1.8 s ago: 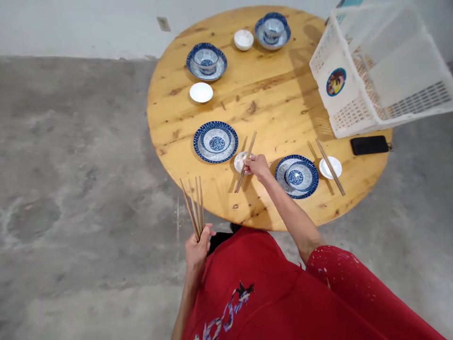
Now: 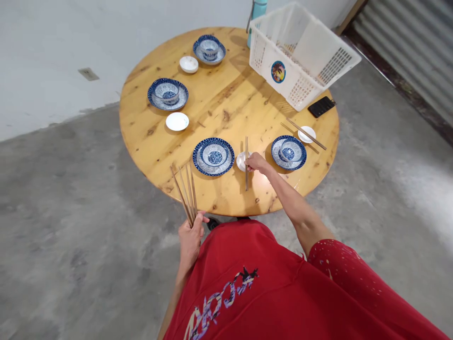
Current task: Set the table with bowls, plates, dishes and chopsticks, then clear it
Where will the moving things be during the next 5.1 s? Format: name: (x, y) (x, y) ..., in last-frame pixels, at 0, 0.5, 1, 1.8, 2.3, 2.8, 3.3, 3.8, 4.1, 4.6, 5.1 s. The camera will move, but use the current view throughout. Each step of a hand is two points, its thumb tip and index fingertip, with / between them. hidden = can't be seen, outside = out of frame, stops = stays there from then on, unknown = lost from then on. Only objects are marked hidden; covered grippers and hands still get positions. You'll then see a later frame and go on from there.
bunch of wooden chopsticks: (188, 200) (187, 201) (187, 202) (188, 198) (145, 220) (120, 225) (104, 185) (82, 143) (78, 121) (55, 83) (81, 71)
pair of wooden chopsticks: hidden hidden hidden (192, 182) (184, 184) (167, 191) (150, 168) (146, 139) (149, 134) (126, 124) (160, 118)
left hand: (202, 214)/(205, 215) (201, 215)/(203, 215) (200, 215)/(203, 215) (197, 211)/(208, 213) (158, 232)/(172, 228) (134, 244)/(152, 238) (108, 201)/(127, 205) (80, 158)/(100, 168) (73, 132)/(92, 144) (40, 94)/(58, 110) (65, 79)/(78, 94)
right hand: (245, 165)/(246, 165) (246, 165)/(247, 166) (246, 163)/(248, 166) (189, 201)/(198, 206) (177, 181)/(185, 183) (160, 185)/(169, 188) (145, 160)/(153, 166) (142, 130)/(149, 138) (146, 128)/(152, 138) (129, 120)/(129, 127) (163, 117)/(161, 118)

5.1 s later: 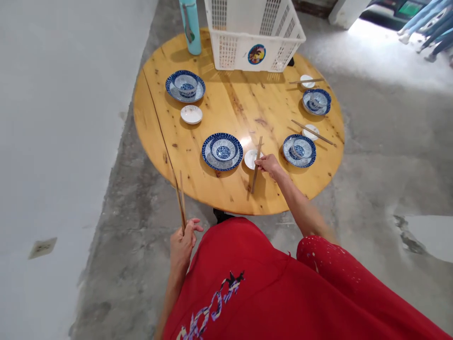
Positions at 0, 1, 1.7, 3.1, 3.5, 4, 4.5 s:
bunch of wooden chopsticks: (181, 204) (185, 172) (179, 176) (152, 159) (111, 163) (121, 149) (141, 113)
left hand: (194, 220)/(200, 222) (191, 189)/(194, 195) (184, 193)/(188, 199) (144, 181)/(156, 186) (97, 186)/(116, 191) (102, 167)/(120, 175) (112, 125)/(123, 140)
right hand: (253, 163)/(257, 164) (250, 161)/(253, 162) (252, 161)/(253, 163) (143, 156)/(153, 164) (102, 154)/(115, 161) (114, 140)/(126, 148) (136, 107)/(141, 118)

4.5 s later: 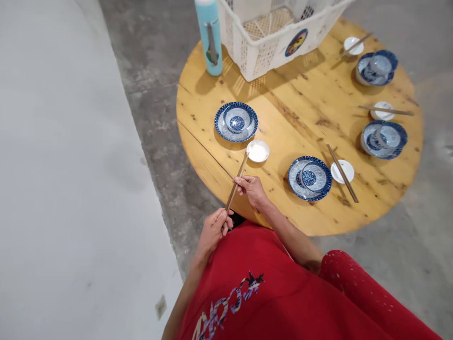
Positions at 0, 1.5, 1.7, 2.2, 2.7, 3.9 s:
bunch of wooden chopsticks: (237, 181) (253, 154) stops
left hand: (228, 211)/(233, 215) (240, 171)/(239, 176) (240, 172)/(239, 177) (242, 172)/(241, 177) (242, 171)/(240, 177) (236, 166)/(234, 173)
right hand: (234, 178)/(235, 185) (254, 153)/(251, 158) (254, 153)/(253, 158) (255, 152)/(255, 156) (254, 152)/(255, 156) (257, 149)/(253, 159)

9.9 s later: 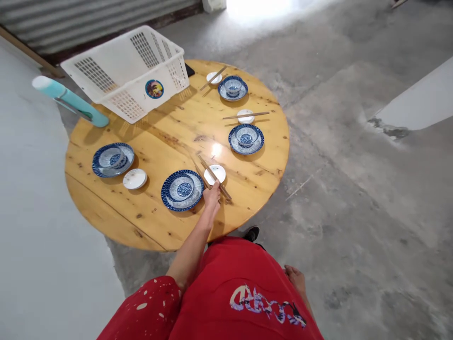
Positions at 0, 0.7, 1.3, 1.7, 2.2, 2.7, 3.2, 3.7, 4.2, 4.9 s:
bunch of wooden chopsticks: (206, 180) (235, 168) (302, 137) (278, 124) (267, 125) (264, 100) (286, 69) (260, 64) (239, 65) (228, 60)
pair of wooden chopsticks: (247, 115) (247, 115) (247, 115) (247, 115) (241, 114) (254, 104) hidden hidden hidden hidden
pair of wooden chopsticks: (215, 178) (244, 175) hidden hidden hidden hidden hidden hidden hidden hidden
left hand: (221, 179)/(219, 186) (249, 178)/(248, 184) (308, 144)/(308, 159) (285, 131)/(289, 145) (277, 125)/(279, 135) (277, 94)/(275, 105) (307, 58)/(301, 72) (276, 53)/(275, 63) (251, 52)/(252, 60) (235, 52)/(238, 60)
right hand: (287, 266)/(286, 270) (304, 211)/(299, 211) (299, 123)/(297, 133) (275, 116)/(274, 126) (258, 114)/(258, 110) (275, 108)/(275, 113) (302, 82)/(297, 88) (276, 71)/(271, 79) (255, 71)/(251, 80) (224, 62)/(219, 62)

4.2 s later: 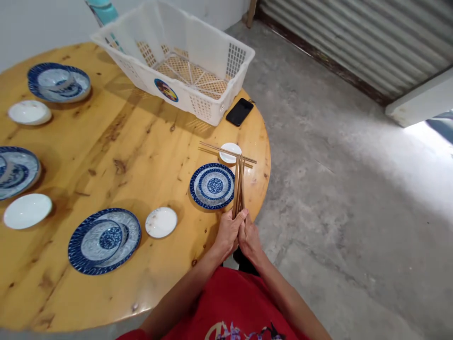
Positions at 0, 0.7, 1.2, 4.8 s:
bunch of wooden chopsticks: (239, 191) (211, 177) (235, 151) (281, 144)
pair of wooden chopsticks: (229, 152) (227, 153) (239, 148) hidden
left hand: (248, 210)/(247, 213) (231, 184)/(231, 190) (252, 154)/(248, 161) unknown
right hand: (240, 219)/(238, 213) (247, 165)/(249, 156) (260, 164)/(258, 171) (271, 144)/(278, 154)

